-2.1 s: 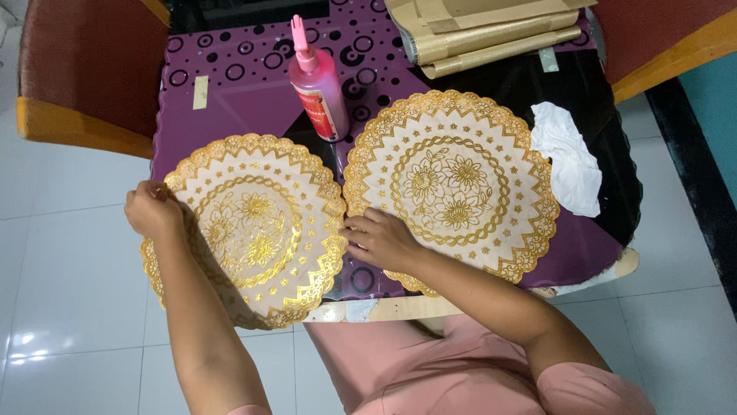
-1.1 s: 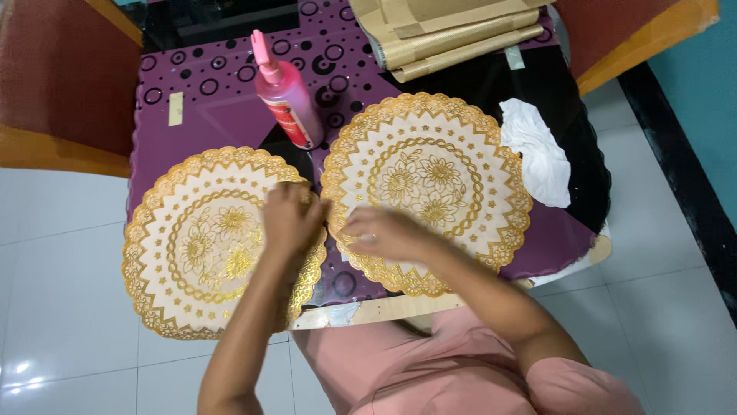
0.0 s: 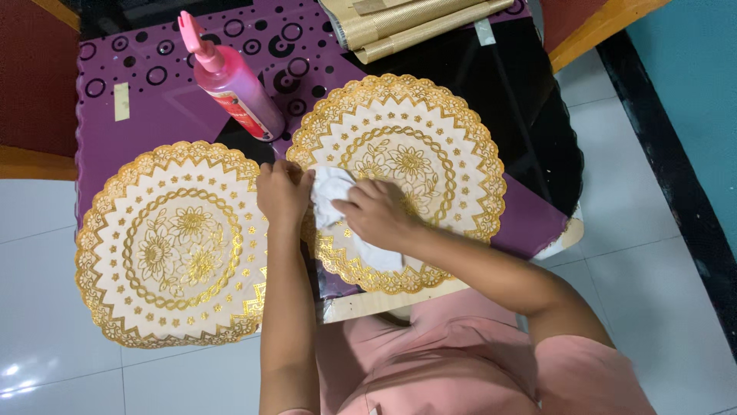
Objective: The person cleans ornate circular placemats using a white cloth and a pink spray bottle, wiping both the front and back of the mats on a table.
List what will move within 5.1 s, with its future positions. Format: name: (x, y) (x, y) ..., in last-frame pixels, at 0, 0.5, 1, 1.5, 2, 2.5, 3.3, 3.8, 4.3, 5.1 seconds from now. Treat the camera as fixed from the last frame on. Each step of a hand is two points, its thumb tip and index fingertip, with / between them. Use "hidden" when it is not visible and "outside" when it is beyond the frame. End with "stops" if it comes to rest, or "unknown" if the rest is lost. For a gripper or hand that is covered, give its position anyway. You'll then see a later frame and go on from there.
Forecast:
white cloth: (349, 216) (362, 139) (341, 194) (343, 189) (367, 169) (346, 199) (386, 259) (390, 218) (361, 147) (397, 133)
pink spray bottle: (236, 88) (236, 88) (236, 88) (236, 88) (236, 88) (236, 88) (236, 88) (236, 88) (236, 88) (316, 226)
left hand: (311, 175)/(294, 173) (312, 172)/(288, 161) (308, 175)/(285, 161) (314, 170)/(298, 169) (305, 171)/(288, 160) (304, 164)/(296, 167) (303, 163)/(293, 168) (307, 165)/(295, 169) (264, 120)/(221, 116) (334, 189)/(325, 153)
right hand: (347, 217)/(335, 203) (366, 127)/(342, 116) (335, 193)/(317, 180) (338, 183)/(325, 172) (372, 160)/(358, 150) (342, 191)/(317, 185) (386, 260)/(355, 247) (400, 200)/(375, 197) (371, 140)/(362, 129) (384, 124)/(375, 108)

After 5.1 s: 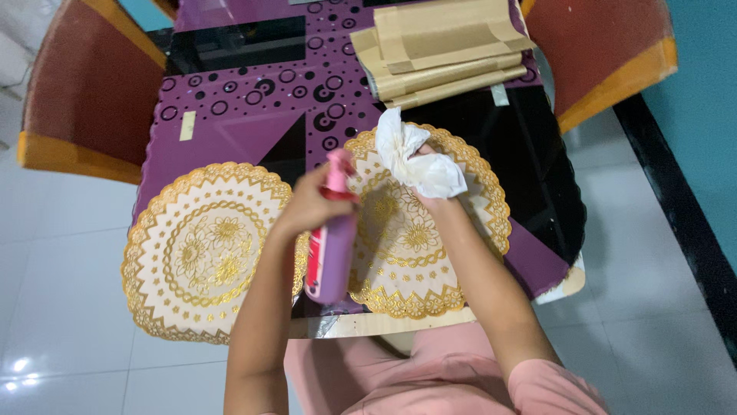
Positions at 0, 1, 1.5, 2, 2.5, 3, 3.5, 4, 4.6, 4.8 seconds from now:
white cloth: (415, 161) (414, 176) (411, 181) (419, 176) (383, 196) (375, 198) (370, 184) (376, 236) (366, 186) (395, 155)
pink spray bottle: (332, 236) (340, 242) (295, 140) (280, 128) (281, 121) stops
left hand: (352, 204)/(348, 171) (368, 222)/(365, 195) (319, 128)/(272, 87) (303, 118)/(246, 75) (345, 189)/(327, 175) (342, 185)/(323, 182) (340, 184)/(325, 182) (339, 180)/(324, 181) (331, 181)/(323, 180) (329, 179)/(323, 181)
right hand: (404, 153)/(398, 138) (408, 167)/(399, 153) (407, 167)/(398, 156) (417, 167)/(410, 156) (401, 186)/(390, 180) (375, 184)/(359, 177) (371, 177)/(352, 170) (366, 225)/(347, 219) (371, 177)/(354, 168) (404, 152)/(388, 134)

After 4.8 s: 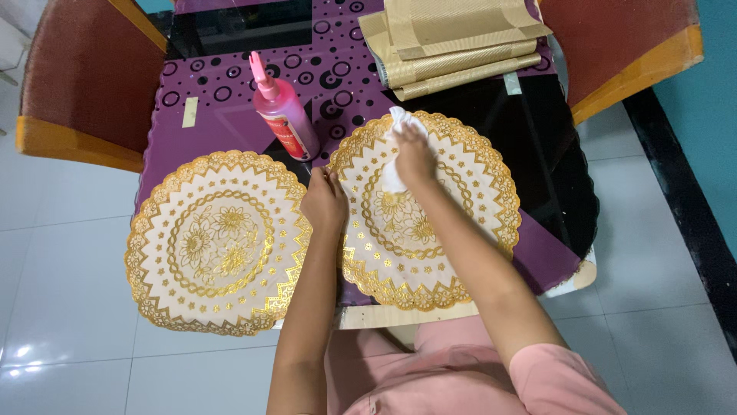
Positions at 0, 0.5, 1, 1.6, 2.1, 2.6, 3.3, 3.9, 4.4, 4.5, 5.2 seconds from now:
white cloth: (400, 148) (415, 159) (385, 165) (407, 158) (394, 152) (400, 269) (382, 267) (365, 252) (388, 231) (368, 228) (428, 269)
right hand: (409, 145)/(393, 127) (415, 147)/(408, 137) (399, 156)/(380, 140) (419, 155)/(406, 137) (404, 147)/(386, 127) (394, 262)/(384, 258) (379, 259)/(358, 257) (363, 250)/(339, 243) (389, 219)/(369, 220) (369, 218)/(352, 213) (434, 244)/(402, 240)

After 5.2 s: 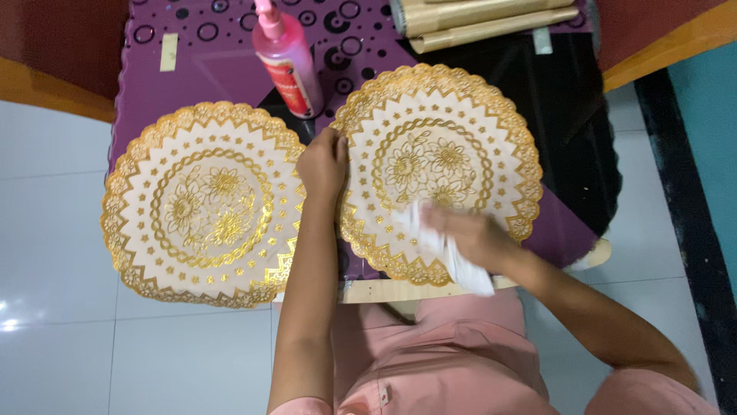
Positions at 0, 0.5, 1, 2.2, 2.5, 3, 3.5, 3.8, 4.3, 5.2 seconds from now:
white cloth: (444, 247) (378, 147) (392, 137) (456, 161) (490, 159) (467, 215) (438, 220) (484, 198) (497, 217) (486, 165)
left hand: (344, 137)/(337, 138) (343, 137)/(335, 142) (344, 136)/(335, 144) (340, 137)/(331, 148) (341, 139)/(332, 149) (334, 131)/(324, 142) (411, 175)/(400, 136) (419, 182)/(417, 143) (430, 191)/(417, 143) (467, 220)/(469, 134)
right hand: (453, 221)/(418, 215) (382, 126)/(373, 120) (408, 114)/(397, 111) (465, 161)/(444, 141) (500, 141)/(486, 127) (476, 211)/(459, 193) (456, 211)/(434, 193) (497, 187)/(479, 171) (514, 209)/(503, 190) (500, 157)/(487, 141)

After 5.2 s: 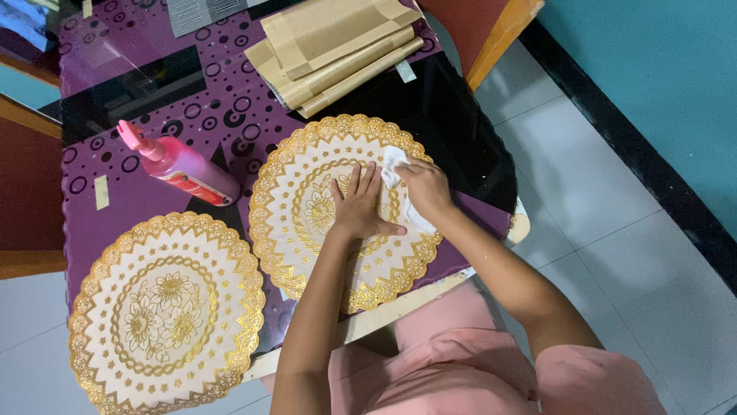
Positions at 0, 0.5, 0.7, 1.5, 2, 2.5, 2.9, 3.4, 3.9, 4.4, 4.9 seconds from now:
round gold and white placemat: (347, 211) (347, 211) (347, 211) (347, 211) (347, 211) (347, 211) (347, 211) (347, 211) (347, 211) (343, 211) (379, 192)
white cloth: (403, 187) (417, 197) (412, 190) (405, 218) (395, 186) (406, 207) (419, 218) (406, 185) (440, 217) (484, 203) (496, 205)
left hand: (402, 241)/(377, 166) (402, 243)/(380, 169) (398, 240)/(379, 168) (395, 234)/(380, 168) (396, 240)/(378, 171) (397, 242)/(382, 170) (400, 240)/(381, 169) (403, 241)/(384, 173) (429, 279)/(420, 216) (410, 269)/(408, 252) (410, 166)/(411, 176)
right hand: (412, 176)/(396, 166) (413, 179)/(406, 179) (409, 172)/(408, 172) (404, 204)/(399, 200) (393, 167)/(392, 170) (403, 188)/(400, 189) (419, 200)/(418, 198) (403, 163)/(405, 164) (433, 202)/(436, 198) (471, 174)/(469, 168) (486, 179)/(487, 172)

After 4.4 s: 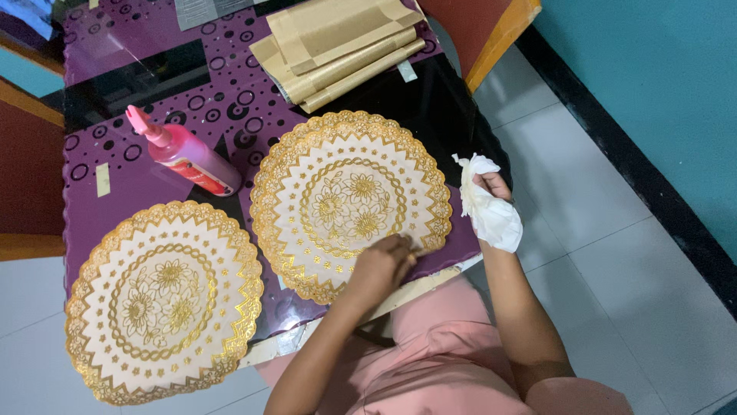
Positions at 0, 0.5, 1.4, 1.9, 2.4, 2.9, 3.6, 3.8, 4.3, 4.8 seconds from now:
round gold and white placemat: (351, 205) (387, 186) (394, 240) (397, 231) (394, 230) stops
white cloth: (487, 205) (499, 208) (380, 240) (371, 176) (316, 240) (374, 170) (406, 167) (385, 190) (367, 210) (370, 210)
left hand: (413, 265)/(412, 249) (419, 163)/(419, 173) (316, 210)/(298, 182) (297, 193)/(288, 194) (292, 194)/(286, 194) stops
right hand: (476, 176)/(474, 171) (490, 182)/(492, 176) (368, 228)/(364, 226) (378, 165)/(363, 154) (304, 223)/(297, 210) (375, 156)/(365, 148) (407, 169)/(392, 159) (390, 179)/(371, 173) (365, 201)/(352, 199) (376, 201)/(366, 194)

